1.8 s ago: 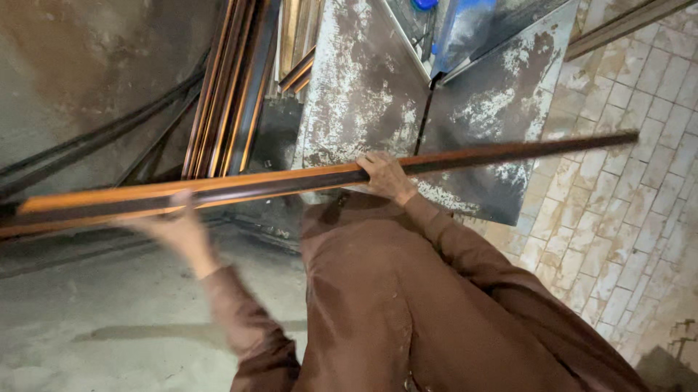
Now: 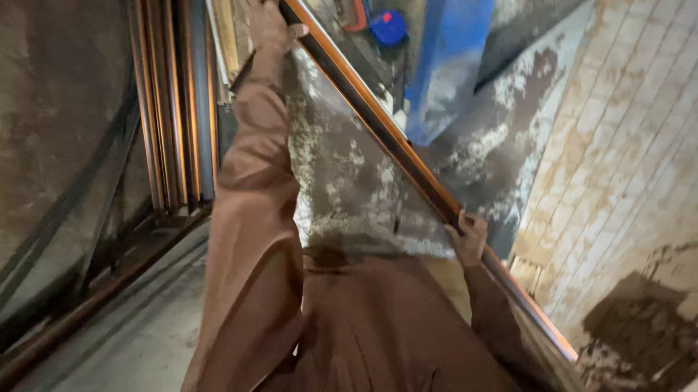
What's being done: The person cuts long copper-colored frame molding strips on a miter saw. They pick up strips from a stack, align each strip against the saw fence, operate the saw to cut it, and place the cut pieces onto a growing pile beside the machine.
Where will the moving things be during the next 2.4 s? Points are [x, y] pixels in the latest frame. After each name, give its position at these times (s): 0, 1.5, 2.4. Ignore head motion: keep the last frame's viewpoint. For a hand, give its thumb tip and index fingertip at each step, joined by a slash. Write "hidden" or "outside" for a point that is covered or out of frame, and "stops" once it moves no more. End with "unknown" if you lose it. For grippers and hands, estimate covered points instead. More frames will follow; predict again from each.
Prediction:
copper and black molding strip: [401, 156] [479, 199] [513, 235]
mitered copper and black molding piece: hidden [348, 39] [364, 231]
right hand: [443, 225]/[456, 206] [470, 211]/[492, 186] [489, 237]/[492, 213]

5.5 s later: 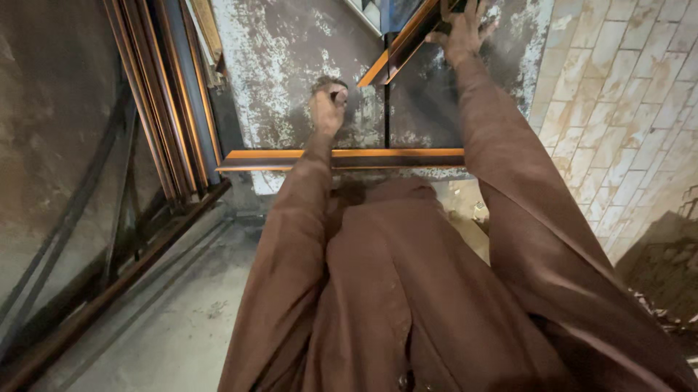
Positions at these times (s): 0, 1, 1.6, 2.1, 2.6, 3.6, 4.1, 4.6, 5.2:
copper and black molding strip: [420, 24] outside [433, 21] [468, 74] [424, 145] [355, 76] [336, 58] [347, 71] [351, 58]
small copper molding scrap: hidden [373, 47] [346, 147] hidden hidden hidden hidden hidden hidden
left hand: [358, 71]/[352, 77] [359, 60]/[354, 53] [328, 142]/[326, 133] [374, 162]/[332, 104] [298, 186]/[271, 169] [312, 21]/outside unknown
right hand: [414, 29]/outside [417, 4]/outside [423, 51]/[440, 4] [399, 144]/[394, 115] [445, 147]/[457, 117] [451, 186]/[467, 164] [430, 168]/[441, 146] [420, 162]/[433, 140] [441, 165]/[458, 144]

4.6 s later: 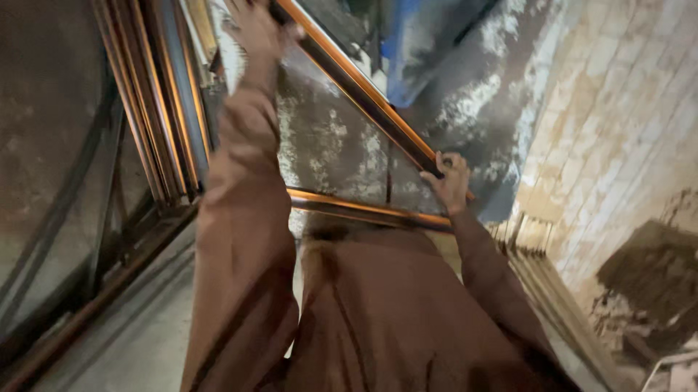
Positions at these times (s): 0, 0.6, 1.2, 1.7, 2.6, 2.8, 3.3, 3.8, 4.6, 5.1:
copper and black molding strip: [349, 78] [355, 67] [348, 3] [290, 124] [340, 193] [329, 198] [375, 195] [379, 239] [385, 221] [350, 189]
mitered copper and black molding piece: [344, 209] [344, 209] [344, 209] [344, 209] [344, 209] [321, 215] [361, 211] [368, 253] [377, 235] [349, 198]
short copper and black molding piece: hidden hidden [448, 101] [517, 174] [330, 227] [275, 217] [191, 130] [256, 74] [254, 77] hidden
right hand: [419, 172]/[433, 151] [440, 176]/[458, 156] [454, 142]/[474, 118] [497, 211]/[518, 204] [384, 208]/[368, 189] [350, 196]/[337, 171] [379, 224]/[382, 184] [384, 248]/[399, 222] [396, 237]/[392, 215] [363, 204]/[362, 178]

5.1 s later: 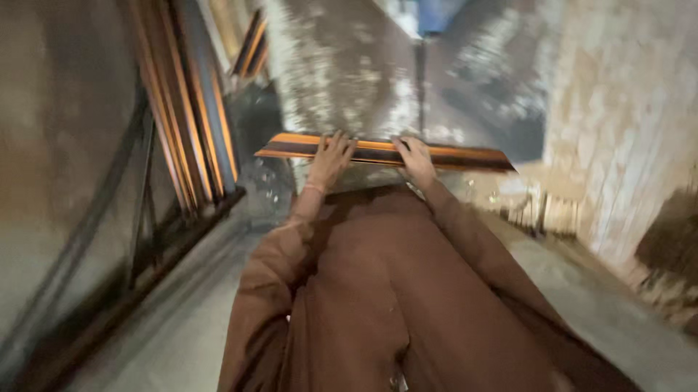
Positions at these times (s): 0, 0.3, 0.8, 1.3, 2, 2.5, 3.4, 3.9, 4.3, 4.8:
copper and black molding strip: [384, 149] [391, 156] [486, 143] [551, 86] [454, 65] [471, 70] hidden hidden hidden hidden
mitered copper and black molding piece: [384, 158] [376, 159] [450, 146] [527, 96] [441, 71] [464, 70] hidden hidden hidden hidden
long copper and black molding strip: [202, 49] hidden hidden hidden hidden hidden hidden hidden hidden [58, 267]
left hand: [342, 157]/[354, 133] [351, 166]/[354, 132] [460, 126]/[489, 108] [512, 120]/[524, 101] [505, 171]/[503, 162] [507, 158]/[506, 146] [283, 212]/[276, 203] unknown
right hand: [396, 169]/[394, 138] [427, 167]/[429, 141] [505, 218]/[514, 202] [531, 151]/[548, 143] [451, 61]/[465, 48] [471, 70]/[484, 59] [539, 110]/[558, 97] [457, 125]/[471, 109] [395, 149]/[393, 131] [60, 260]/[43, 247]

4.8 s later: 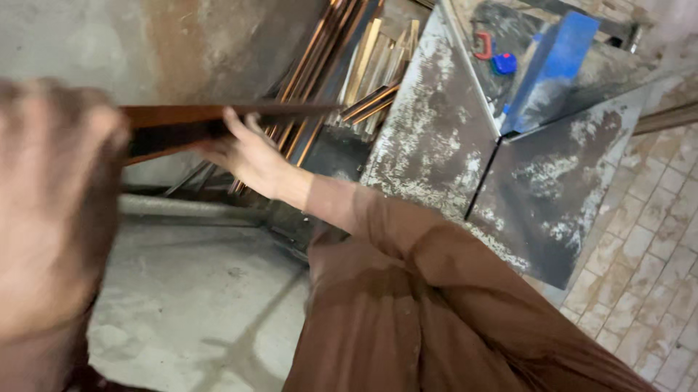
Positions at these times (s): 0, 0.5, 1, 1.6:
long copper and black molding strip: [196, 125] outside [497, 115] [503, 190]
left hand: [93, 146]/[82, 156] [132, 189]/[135, 176] [251, 223]/[248, 203] [272, 296]/[278, 279]
right hand: [233, 106]/[216, 102] outside [586, 66]/[629, 48] [550, 156]/[585, 152]

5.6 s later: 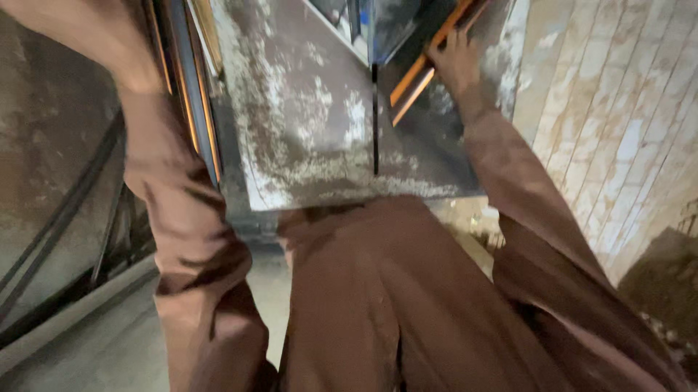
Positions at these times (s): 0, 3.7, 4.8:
long copper and black molding strip: [447, 38] [402, 168] [457, 171]
right hand: [424, 75]/[419, 32] [451, 167]/[454, 140] [441, 175]/[440, 148]

